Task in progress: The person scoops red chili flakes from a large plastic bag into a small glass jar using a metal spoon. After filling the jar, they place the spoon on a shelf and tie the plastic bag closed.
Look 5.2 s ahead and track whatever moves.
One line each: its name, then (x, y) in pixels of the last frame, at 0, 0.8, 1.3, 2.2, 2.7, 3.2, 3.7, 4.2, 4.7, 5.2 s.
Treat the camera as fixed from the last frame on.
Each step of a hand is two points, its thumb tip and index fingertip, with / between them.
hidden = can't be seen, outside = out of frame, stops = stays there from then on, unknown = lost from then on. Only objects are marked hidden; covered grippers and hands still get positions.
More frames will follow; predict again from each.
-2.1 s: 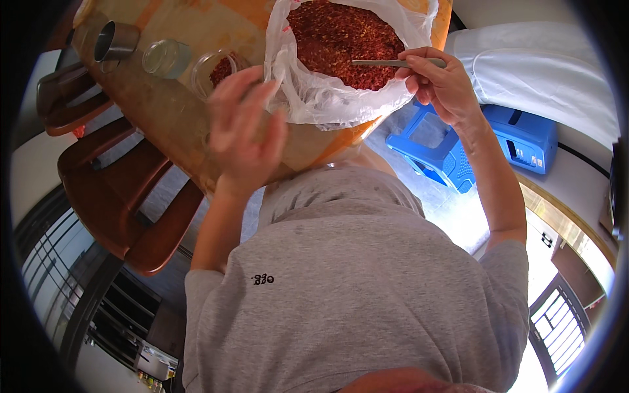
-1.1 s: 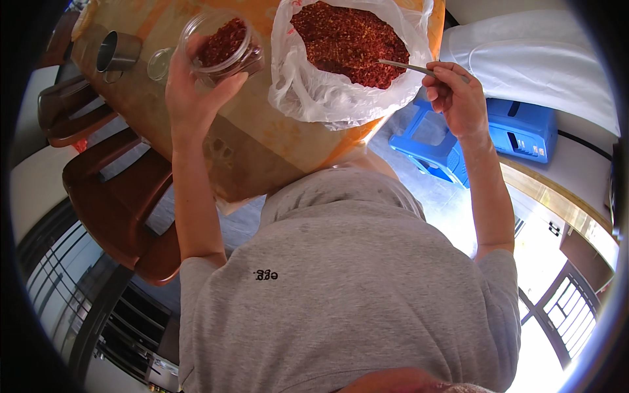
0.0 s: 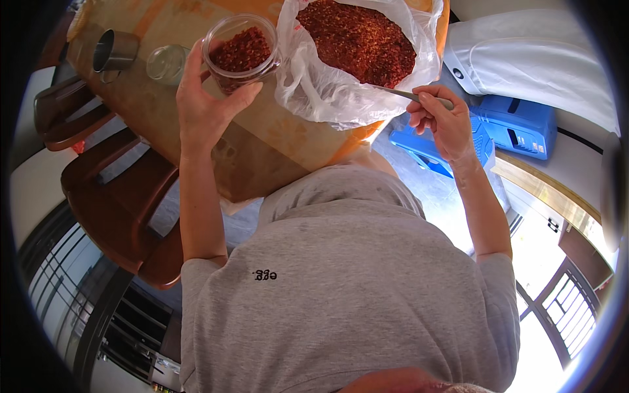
clear jar of chili flakes: (241, 54) (306, 36) (309, 36) (291, 46) (296, 46) (310, 41) (298, 42) (264, 50) (276, 44) (299, 39)
long metal spoon: (398, 92) (430, 51) (384, 48) (403, 95) (416, 75) (424, 45) (415, 52) (385, 73) (401, 69) (406, 39)
left hand: (255, 81)/(225, 41) (298, 67)/(284, 11) (303, 68)/(287, 10) (289, 79)/(275, 26) (294, 79)/(275, 23) (304, 72)/(285, 16) (295, 74)/(279, 22) (268, 81)/(252, 26) (275, 80)/(262, 23) (293, 74)/(278, 18)
right hand: (426, 95)/(417, 92) (481, 76)/(468, 67) (432, 78)/(419, 62) (432, 93)/(423, 93) (453, 89)/(442, 83) (481, 69)/(466, 59) (454, 97)/(449, 82) (413, 84)/(405, 79) (438, 82)/(426, 77) (461, 63)/(447, 52)

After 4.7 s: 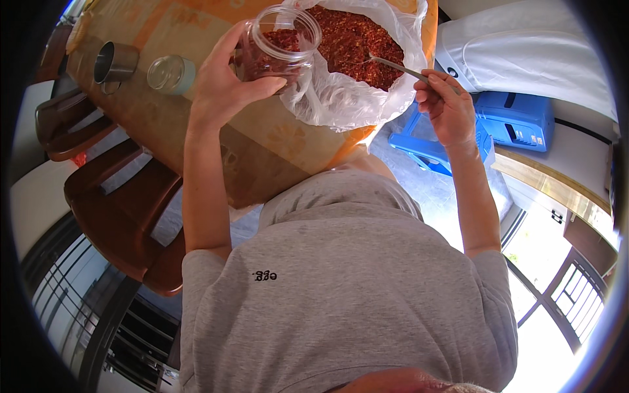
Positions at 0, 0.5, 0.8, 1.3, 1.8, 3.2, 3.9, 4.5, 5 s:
clear jar of chili flakes: (278, 45) (299, 42) (292, 43) (285, 48) (283, 49) (260, 60) (269, 50) (293, 43) (247, 55)
long metal spoon: (398, 67) (401, 35) (404, 39) (394, 85) (394, 80) (373, 45) (390, 60) (369, 40) (403, 57)
left hand: (279, 80)/(263, 27) (295, 74)/(278, 22) (292, 74)/(276, 25) (287, 78)/(272, 41) (285, 83)/(269, 34) (263, 91)/(251, 39) (269, 86)/(250, 30) (290, 74)/(271, 25) (252, 86)/(247, 36)
right hand: (434, 77)/(423, 72) (454, 54)/(440, 44) (442, 82)/(438, 67) (423, 98)/(415, 94) (428, 91)/(417, 86) (399, 58)/(391, 53) (427, 68)/(416, 65) (420, 56)/(408, 46) (427, 83)/(425, 74)

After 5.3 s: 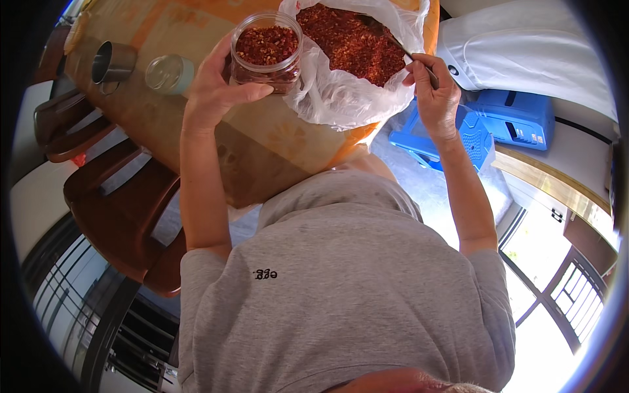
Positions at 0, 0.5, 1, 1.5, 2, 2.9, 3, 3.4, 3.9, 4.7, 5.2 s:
clear jar of chili flakes: (266, 54) (262, 58) (268, 48) (291, 42) (280, 48) (252, 60) (255, 57) (280, 45) (287, 46) (246, 102) (231, 107)
long metal spoon: (399, 45) (388, 69) (396, 70) (413, 44) (406, 43) (373, 59) (384, 57) (408, 53) (390, 41) (285, 84) (278, 87)
left hand: (267, 86)/(260, 32) (264, 92)/(253, 36) (266, 84)/(254, 30) (288, 74)/(273, 20) (278, 76)/(269, 26) (254, 92)/(242, 39) (256, 89)/(243, 35) (282, 78)/(269, 25) (290, 77)/(275, 25) (258, 129)/(229, 82) (219, 106)/(221, 93)
right hand: (417, 66)/(413, 60) (413, 84)/(405, 81) (427, 82)/(418, 77) (466, 72)/(454, 63) (444, 92)/(439, 78) (410, 62)/(399, 58) (422, 64)/(411, 61) (453, 68)/(441, 61) (454, 53)/(437, 45) (321, 64)/(313, 69) (311, 69)/(304, 74)

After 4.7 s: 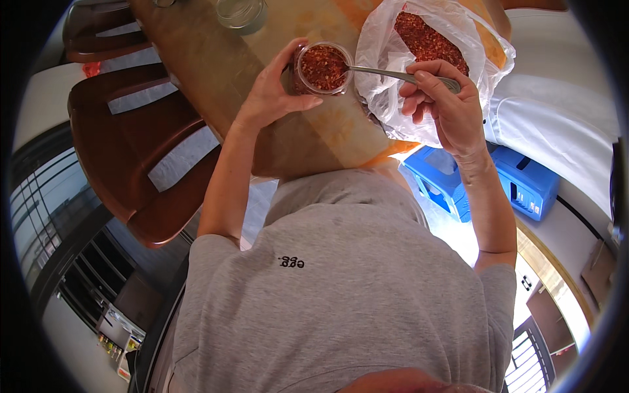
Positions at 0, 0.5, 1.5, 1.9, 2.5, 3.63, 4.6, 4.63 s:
clear jar of chili flakes: (320, 70) (316, 67) (316, 67) (316, 67) (315, 68) (332, 55) (394, 37) (394, 36)
long metal spoon: (378, 72) (374, 71) (373, 65) (358, 70) (389, 67) (439, 92) (492, 85) (489, 81)
left hand: (319, 102)/(307, 43) (298, 60)/(307, 48) (294, 44)/(293, 39) (275, 45)/(284, 42) (301, 91)/(293, 35) (324, 83)/(308, 28) (374, 62)/(373, 6) (374, 62)/(373, 6)
right hand: (422, 72)/(409, 71) (416, 71)/(403, 72) (415, 68)/(401, 68) (395, 100)/(387, 86) (436, 108)/(429, 95) (464, 106)/(455, 100) (528, 129)/(518, 115) (528, 127)/(518, 113)

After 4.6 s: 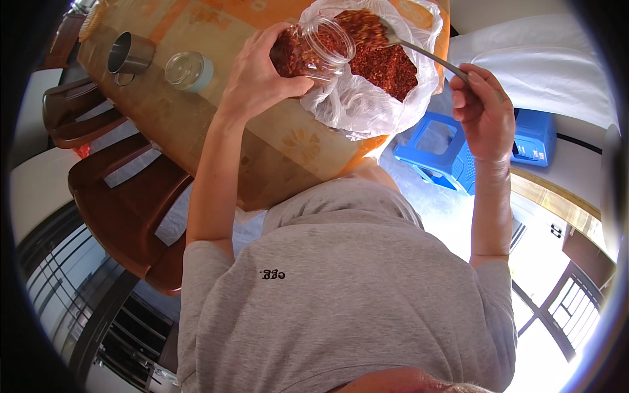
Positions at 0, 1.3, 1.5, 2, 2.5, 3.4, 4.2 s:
clear jar of chili flakes: (313, 49) (276, 69) (277, 71) (269, 75) (273, 76) (305, 52) (278, 77)
long metal spoon: (419, 49) (428, 63) (431, 61) (424, 72) (403, 103) (392, 59) (387, 57)
left hand: (305, 79)/(288, 29) (277, 102)/(256, 47) (276, 101)/(253, 50) (273, 99)/(246, 55) (276, 102)/(247, 53) (304, 85)/(280, 31) (279, 107)/(252, 60)
right hand: (476, 76)/(461, 67) (466, 100)/(459, 90) (471, 103)/(465, 91) (443, 95)/(440, 87) (428, 112)/(420, 108) (439, 101)/(434, 85) (455, 99)/(444, 83)

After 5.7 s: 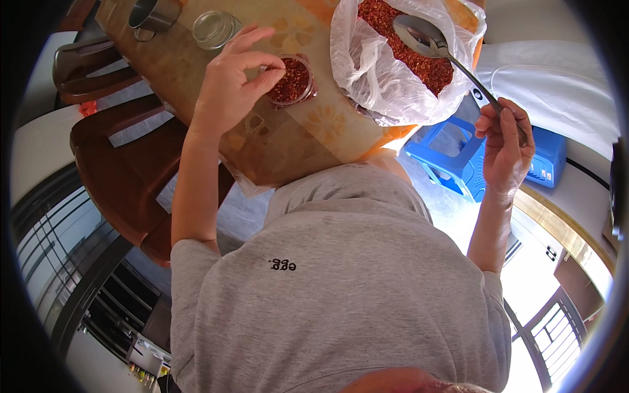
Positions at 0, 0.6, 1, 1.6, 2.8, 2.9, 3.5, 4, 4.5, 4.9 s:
clear jar of chili flakes: (292, 81) (292, 81) (292, 81) (290, 79) (361, 23) (361, 23) (342, 23) (306, 49) (271, 65) (271, 96)
long metal spoon: hidden (456, 73) (434, 38) (411, 46) (458, 39) (451, 37) (464, 36) (468, 62) (460, 55) outside
left hand: (280, 72)/(280, 66) (262, 52)/(266, 54) (235, 87)/(229, 76) (303, 106)/(270, 58) (355, 50)/outside (357, 49)/outside (344, 51)/outside (312, 83)/(295, 22) (294, 88)/(257, 42) (285, 114)/(245, 87)

